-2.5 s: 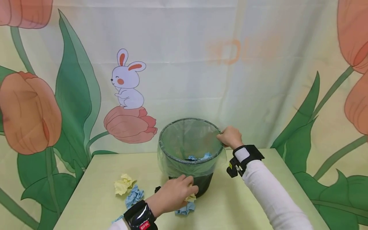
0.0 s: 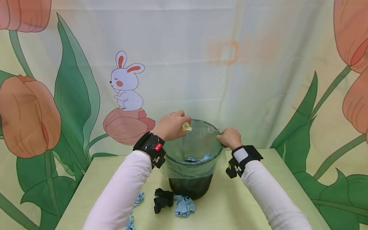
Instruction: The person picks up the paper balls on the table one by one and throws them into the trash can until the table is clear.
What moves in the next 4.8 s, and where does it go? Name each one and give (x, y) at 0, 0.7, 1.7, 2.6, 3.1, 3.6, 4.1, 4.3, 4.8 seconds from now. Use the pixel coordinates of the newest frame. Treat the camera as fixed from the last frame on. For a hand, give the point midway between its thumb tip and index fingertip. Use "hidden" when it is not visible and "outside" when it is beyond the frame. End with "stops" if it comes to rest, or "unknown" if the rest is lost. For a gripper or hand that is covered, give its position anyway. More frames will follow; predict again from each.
yellow crumpled paper ball: (186, 127) (188, 133) (183, 158) stops
left hand: (184, 127) (185, 133) (186, 139) (190, 167) (192, 187) (193, 200) (191, 200) stops

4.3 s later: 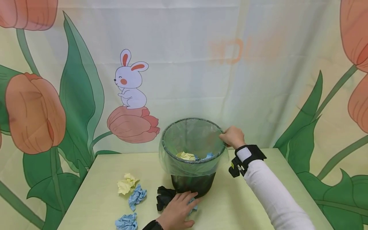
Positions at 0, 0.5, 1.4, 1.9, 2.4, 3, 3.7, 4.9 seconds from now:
blue crumpled paper ball: (191, 205) (191, 205) (189, 207) (189, 208) (189, 208) (198, 205) (207, 204) (212, 183)
left hand: (193, 199) (192, 199) (187, 201) (185, 200) (185, 200) (193, 199) (202, 197) (205, 179)

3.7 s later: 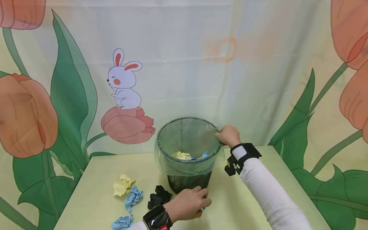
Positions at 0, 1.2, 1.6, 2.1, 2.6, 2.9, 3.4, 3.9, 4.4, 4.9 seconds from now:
blue crumpled paper ball: (202, 204) (205, 183) (206, 174) (198, 157) (195, 141) (194, 135) (192, 131) (192, 128) hidden hidden
left hand: (199, 197) (201, 178) (203, 169) (197, 154) (194, 141) (193, 136) (192, 132) (192, 130) (195, 128) (191, 129)

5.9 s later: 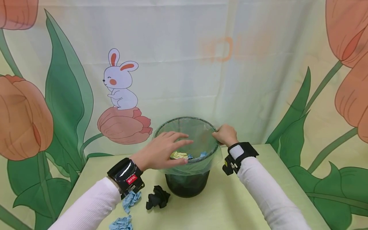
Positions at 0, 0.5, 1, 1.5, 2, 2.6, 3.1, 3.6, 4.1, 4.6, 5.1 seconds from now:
blue crumpled paper ball: (121, 224) (121, 224) (121, 224) (121, 224) (121, 224) (121, 224) (121, 224) (121, 224) (122, 225) (124, 215) (126, 207)
left hand: (186, 148) (179, 160) (170, 170) (160, 183) (146, 198) (137, 210) (137, 216) unknown

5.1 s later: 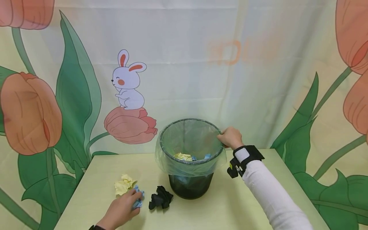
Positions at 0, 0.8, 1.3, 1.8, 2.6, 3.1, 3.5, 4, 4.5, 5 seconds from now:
blue crumpled paper ball: (137, 203) (141, 186) (144, 169) (145, 154) (151, 136) (161, 131) (169, 129) (184, 130) (194, 132) (196, 133)
left hand: (143, 195) (146, 179) (147, 165) (147, 152) (154, 136) (162, 131) (169, 129) (182, 130) (191, 132) (193, 133)

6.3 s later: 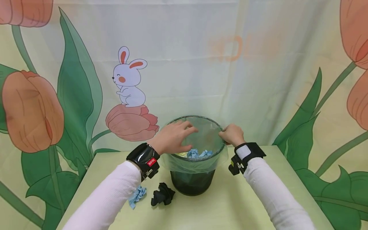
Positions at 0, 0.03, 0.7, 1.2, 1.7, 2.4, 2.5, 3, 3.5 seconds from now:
left hand: (190, 136) (189, 137) (183, 154) (178, 170) (173, 180) (170, 184) stops

